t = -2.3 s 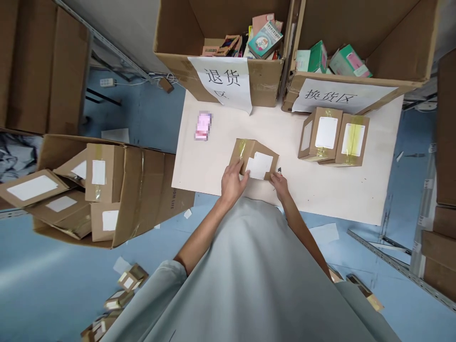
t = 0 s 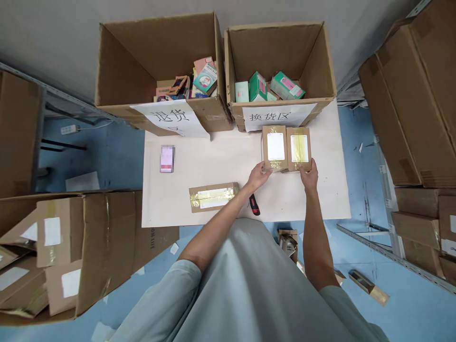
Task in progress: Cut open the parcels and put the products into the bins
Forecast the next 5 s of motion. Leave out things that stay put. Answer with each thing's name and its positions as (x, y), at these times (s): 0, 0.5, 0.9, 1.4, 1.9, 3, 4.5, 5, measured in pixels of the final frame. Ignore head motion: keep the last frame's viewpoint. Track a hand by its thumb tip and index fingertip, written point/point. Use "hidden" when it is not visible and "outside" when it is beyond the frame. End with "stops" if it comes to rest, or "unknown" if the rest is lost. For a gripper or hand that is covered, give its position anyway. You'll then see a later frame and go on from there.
long taped cardboard parcel: (213, 198) (213, 198) (220, 197) (214, 200) (198, 207) (198, 206) (203, 204) (198, 207)
small cardboard parcel with white label: (275, 148) (247, 148) stops
small cardboard parcel with yellow-taped label: (299, 149) (269, 149) stops
red and black utility knife: (254, 203) (254, 203) (248, 196) (233, 201) (191, 210) (168, 214) (228, 204) (215, 208)
left hand: (272, 169)/(269, 161) (233, 175)/(228, 165) (198, 201)/(193, 194) (192, 207)/(195, 199) (176, 213)/(180, 205) (177, 213)/(181, 203) (191, 209)/(193, 195) (174, 210)/(177, 197)
right hand: (299, 164)/(311, 156) (265, 174)/(282, 167) (250, 202)/(253, 197) (238, 199)/(239, 195) (196, 209)/(206, 203) (183, 215)/(185, 208) (232, 206)/(229, 203) (218, 205)/(222, 208)

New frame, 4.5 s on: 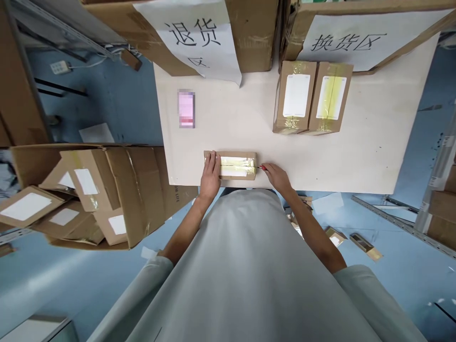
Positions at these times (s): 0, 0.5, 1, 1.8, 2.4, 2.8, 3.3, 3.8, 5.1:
long taped cardboard parcel: (232, 165) (226, 169) (208, 171) (216, 176) (216, 174) (215, 175) (217, 174) (218, 174) (209, 176)
red and black utility knife: (264, 168) (249, 172) (214, 181) (178, 204) (171, 196) (172, 210) (179, 201) (218, 195) (215, 206)
left hand: (221, 169)/(222, 155) (203, 169)/(204, 155) (198, 178)/(197, 160) (210, 171)/(212, 165) (210, 168)/(211, 163) (208, 168)/(210, 163) (207, 168)/(210, 162) (231, 180)/(241, 174) (215, 184)/(221, 173)
right hand: (265, 170)/(260, 166) (252, 168)/(253, 171) (232, 172)/(236, 170) (208, 199)/(214, 187) (201, 190)/(208, 182) (200, 204)/(206, 200) (207, 195)/(215, 184) (240, 190)/(243, 183) (235, 203)/(237, 193)

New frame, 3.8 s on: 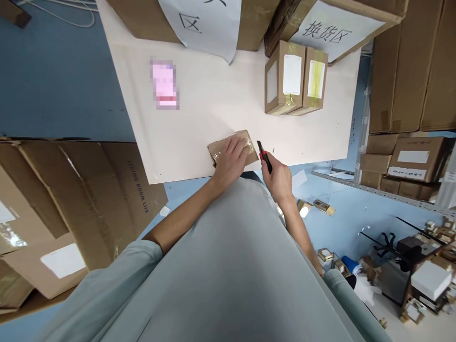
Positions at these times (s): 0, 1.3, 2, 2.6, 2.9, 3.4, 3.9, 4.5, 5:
long taped cardboard parcel: (232, 151) (222, 155) (212, 158) (253, 140) (253, 140) (252, 140) (251, 140) (242, 144) (237, 143)
red and black utility knife: (264, 157) (255, 171) (246, 150) (283, 141) (247, 147) (244, 145) (307, 132) (275, 142) (265, 141)
left hand: (252, 153)/(256, 148) (230, 163)/(234, 150) (208, 172)/(194, 162) (232, 149)/(231, 140) (232, 150)/(232, 140) (233, 149)/(233, 141) (229, 150)/(228, 141) (216, 152)/(211, 145) (228, 150)/(224, 138)
right hand: (264, 160)/(260, 157) (257, 176)/(253, 168) (240, 142)/(243, 148) (280, 140)/(279, 141) (252, 149)/(248, 146) (258, 144)/(246, 143) (307, 133)/(302, 133) (273, 135)/(270, 140) (263, 133)/(259, 140)

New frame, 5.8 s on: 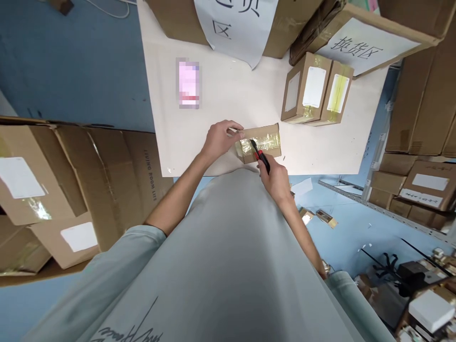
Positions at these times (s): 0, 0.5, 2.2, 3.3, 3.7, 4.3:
long taped cardboard parcel: (259, 143) (259, 146) (261, 145) (260, 148) (259, 151) (260, 152)
red and black utility knife: (261, 156) (239, 156) (283, 173) (321, 148) (310, 148) (307, 163)
left hand: (243, 136)/(243, 131) (246, 138)/(243, 134) (242, 140)/(242, 136) (278, 151)/(279, 143) (275, 153)/(279, 147) (273, 157)/(281, 150)
right hand: (260, 161)/(257, 156) (248, 162)/(248, 161) (259, 182)/(254, 180) (286, 160)/(283, 152) (285, 163)/(285, 153) (287, 173)/(287, 165)

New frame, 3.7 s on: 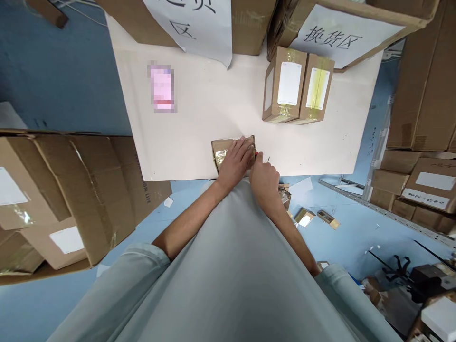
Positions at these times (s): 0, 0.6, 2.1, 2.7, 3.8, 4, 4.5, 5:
long taped cardboard parcel: (232, 155) (234, 156) (219, 161) (217, 150) (237, 144) (237, 144) (237, 147) (238, 142)
red and black utility knife: (256, 155) (258, 168) (278, 147) (276, 151) stops
left hand: (249, 156)/(255, 150) (248, 160)/(257, 153) (206, 171)/(210, 155) (184, 156)/(186, 149) (217, 163)/(226, 144) (226, 163)/(230, 160) (210, 163)/(208, 150) (236, 150)/(238, 139)
right hand: (258, 167)/(261, 156) (261, 178)/(263, 168) (275, 155)/(281, 144) (247, 149)/(244, 152) (244, 147)/(259, 121) (254, 147)/(261, 126) (258, 160)/(256, 144) (254, 163)/(256, 136)

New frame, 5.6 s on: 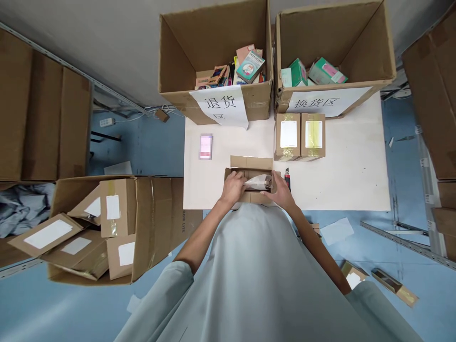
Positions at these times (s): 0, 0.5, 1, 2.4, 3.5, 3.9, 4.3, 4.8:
long taped cardboard parcel: (251, 181) (242, 191) stops
clear bubble wrap: (255, 182) (239, 175) (241, 180) (235, 183) (237, 193) hidden hidden hidden
flat yellow packet with green label: (262, 183) (255, 174) (256, 181) (248, 180) (243, 157) (252, 167) (269, 163) (272, 183)
left hand: (247, 184)/(247, 186) (234, 176)/(233, 181) (234, 179)/(238, 175) (234, 182)/(233, 169) (241, 173)/(238, 171) (239, 167)/(231, 152) (255, 174)/(252, 164) (252, 178)/(246, 182)
right hand: (261, 190)/(271, 168) (265, 177)/(261, 173) (256, 183)/(251, 180) (259, 186)/(262, 189) (239, 185)/(246, 175) (263, 178)/(262, 171) (285, 176)/(280, 166) (288, 173)/(282, 170)

